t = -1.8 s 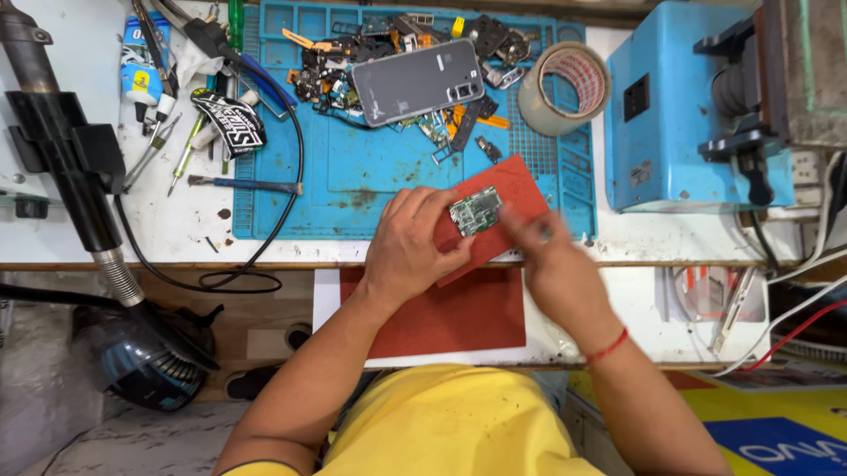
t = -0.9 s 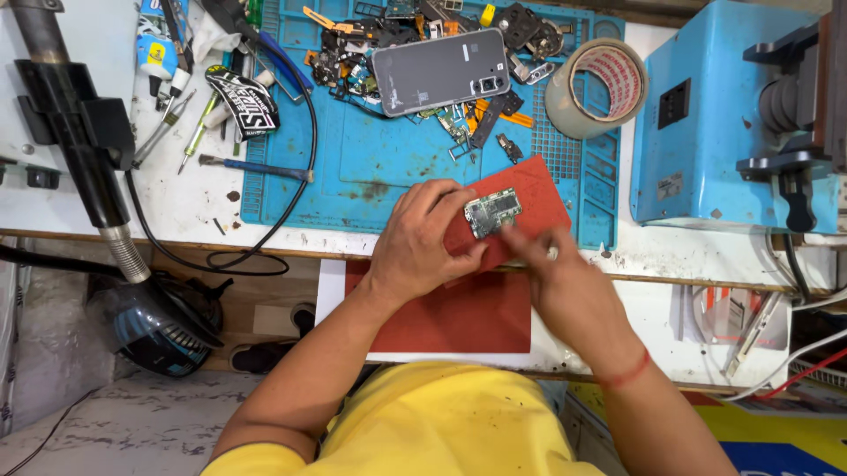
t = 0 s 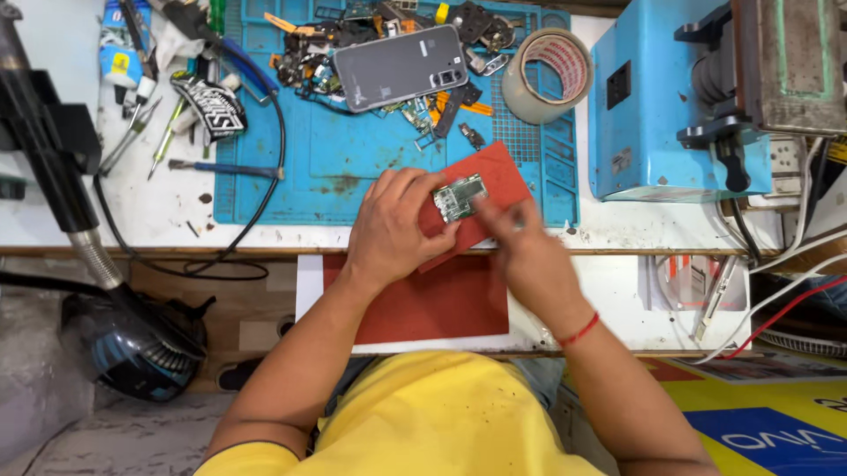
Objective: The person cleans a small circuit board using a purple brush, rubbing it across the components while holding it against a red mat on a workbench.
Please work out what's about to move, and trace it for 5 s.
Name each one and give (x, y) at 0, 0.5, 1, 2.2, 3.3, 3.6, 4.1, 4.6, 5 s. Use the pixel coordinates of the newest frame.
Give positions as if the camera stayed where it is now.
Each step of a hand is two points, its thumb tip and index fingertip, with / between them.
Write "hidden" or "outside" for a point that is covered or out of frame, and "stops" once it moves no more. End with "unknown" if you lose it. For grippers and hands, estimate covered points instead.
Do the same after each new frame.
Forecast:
small purple brush: (471, 201) (485, 183) (488, 179) (489, 189) (481, 187) (474, 216) (450, 195) (475, 200) (460, 213)
right hand: (505, 246)/(479, 202) (522, 227)/(495, 186) (523, 224)/(497, 181) (525, 235)/(499, 195) (516, 223)/(488, 187) (526, 254)/(486, 219) (484, 249)/(462, 200) (521, 236)/(480, 196) (493, 252)/(469, 219)

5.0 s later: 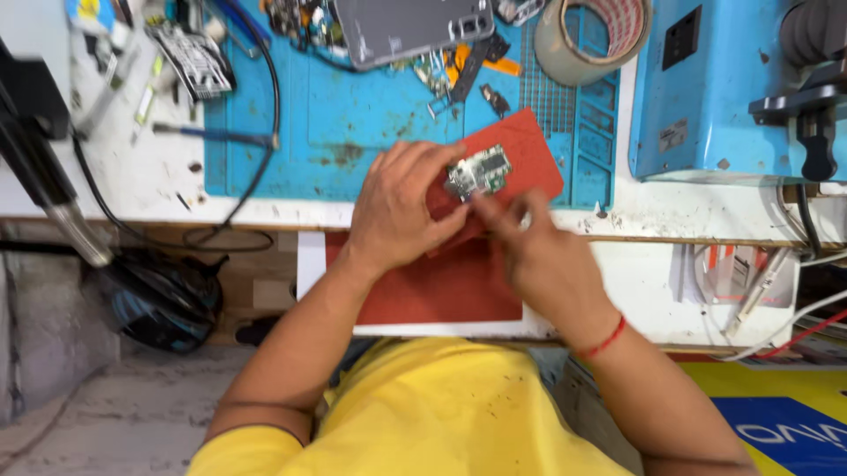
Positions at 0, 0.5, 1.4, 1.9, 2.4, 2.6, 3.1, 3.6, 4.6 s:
small purple brush: (468, 193) (461, 186) (505, 159) (507, 165) (508, 162) (490, 155) (490, 189) (503, 182) (472, 187)
right hand: (503, 237)/(478, 201) (505, 236)/(478, 195) (546, 209)/(518, 164) (546, 216)/(517, 167) (551, 221)/(520, 170) (529, 216)/(503, 161) (527, 243)/(502, 198) (522, 238)/(513, 189) (524, 235)/(485, 194)

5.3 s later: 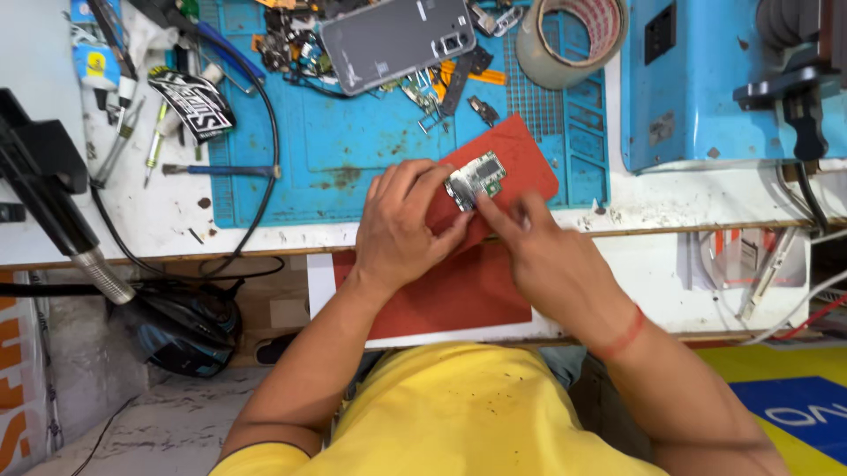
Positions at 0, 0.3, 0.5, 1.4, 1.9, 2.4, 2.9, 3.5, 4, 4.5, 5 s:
small purple brush: (470, 194) (462, 189) (467, 176) (482, 190) (495, 180) (487, 185) (476, 196) (501, 172) (484, 181) (465, 187) (483, 168)
right hand: (522, 243)/(483, 195) (497, 241)/(477, 192) (502, 236)/(482, 184) (525, 238)/(492, 197) (534, 215)/(503, 179) (527, 238)/(501, 191) (523, 237)/(492, 195) (536, 212)/(513, 171) (529, 225)/(493, 179) (519, 230)/(477, 186) (533, 207)/(490, 167)

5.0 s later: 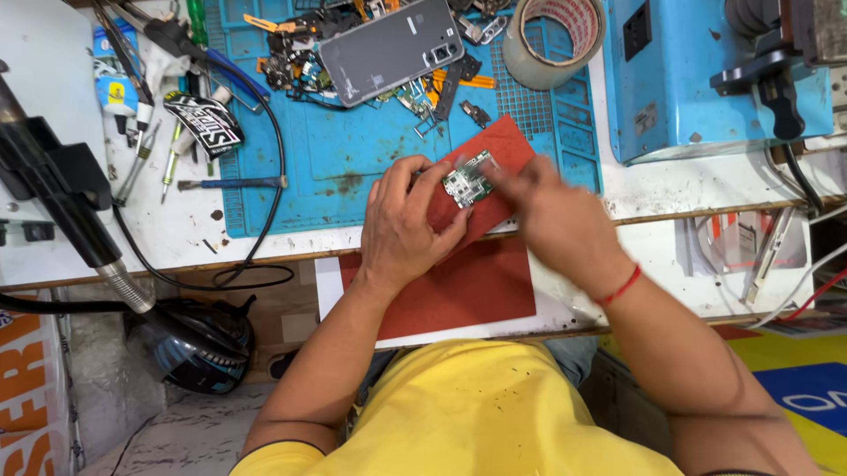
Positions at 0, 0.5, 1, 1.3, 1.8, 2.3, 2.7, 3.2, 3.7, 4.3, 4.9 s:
small purple brush: (478, 169) (482, 156) (491, 160) (481, 196) (474, 182) (473, 164) (463, 196) (468, 202) (454, 203) (478, 194) (465, 206)
left hand: (464, 213)/(447, 164) (464, 214)/(446, 168) (465, 214)/(446, 170) (458, 215)/(445, 168) (454, 214)/(441, 167) (452, 215)/(439, 172) (462, 213)/(444, 169) (459, 222)/(434, 181) (456, 222)/(434, 181) (460, 220)/(438, 181) (459, 220)/(443, 181)
right hand: (527, 205)/(485, 168) (527, 196)/(495, 156) (531, 202)/(500, 158) (527, 233)/(491, 197) (516, 233)/(487, 186) (517, 208)/(486, 165) (500, 236)/(471, 197) (507, 244)/(481, 204) (495, 244)/(466, 200) (520, 232)/(492, 191) (512, 233)/(478, 200)

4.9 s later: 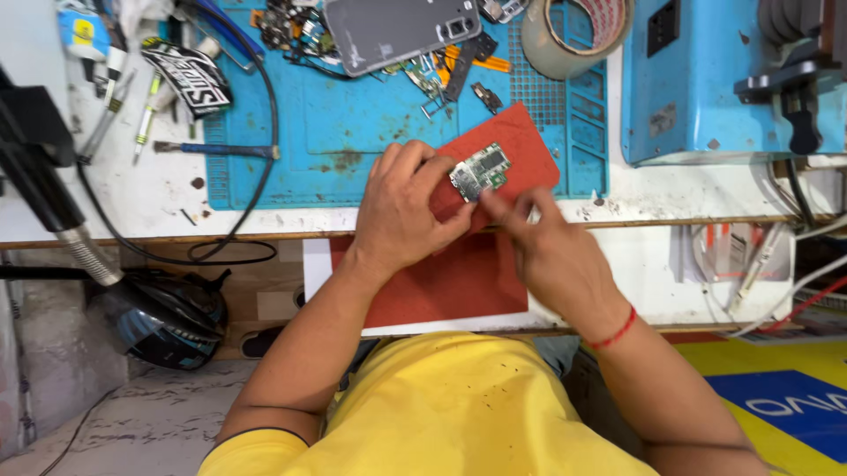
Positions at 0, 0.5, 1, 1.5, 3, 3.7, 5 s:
small purple brush: (475, 193) (501, 176) (475, 191) (463, 195) (497, 167) (498, 169) (490, 180)
left hand: (469, 207)/(456, 164) (468, 206)/(453, 165) (466, 207)/(452, 153) (467, 208)/(455, 156) (469, 210)/(452, 167) (472, 208)/(455, 168) (473, 220)/(455, 225)
right hand: (522, 224)/(490, 187) (538, 215)/(509, 174) (522, 223)/(496, 186) (516, 228)/(479, 193) (526, 217)/(504, 177) (535, 210)/(508, 171) (534, 212)/(504, 174)

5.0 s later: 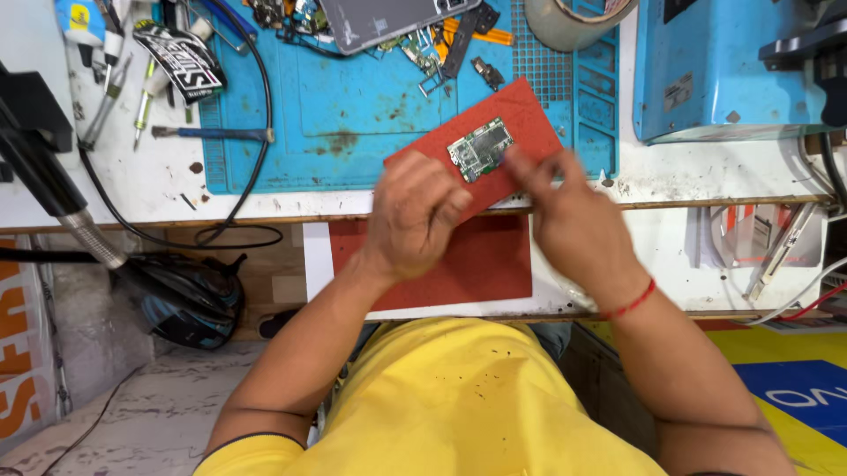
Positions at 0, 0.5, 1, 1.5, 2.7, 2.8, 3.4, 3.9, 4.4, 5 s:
small purple brush: (496, 153) (486, 150) (493, 155) (477, 168) (488, 123) (477, 152) (502, 148) (483, 161) (487, 156) (506, 130)
left hand: (477, 196)/(458, 201) outside (482, 191)/(454, 138) (474, 186)/(454, 141) (473, 181)/(456, 139) (478, 182)/(459, 138) (474, 184)/(447, 142) (468, 179)/(448, 139) (475, 187)/(452, 142) (468, 191)/(449, 147)
right hand: (542, 188)/(510, 147) (520, 195)/(498, 158) (532, 205)/(505, 167) (524, 206)/(493, 166) (526, 199)/(495, 145) (531, 197)/(500, 144) (545, 192)/(512, 141) (533, 195)/(500, 152) (531, 187)/(501, 143) (545, 193)/(509, 149)

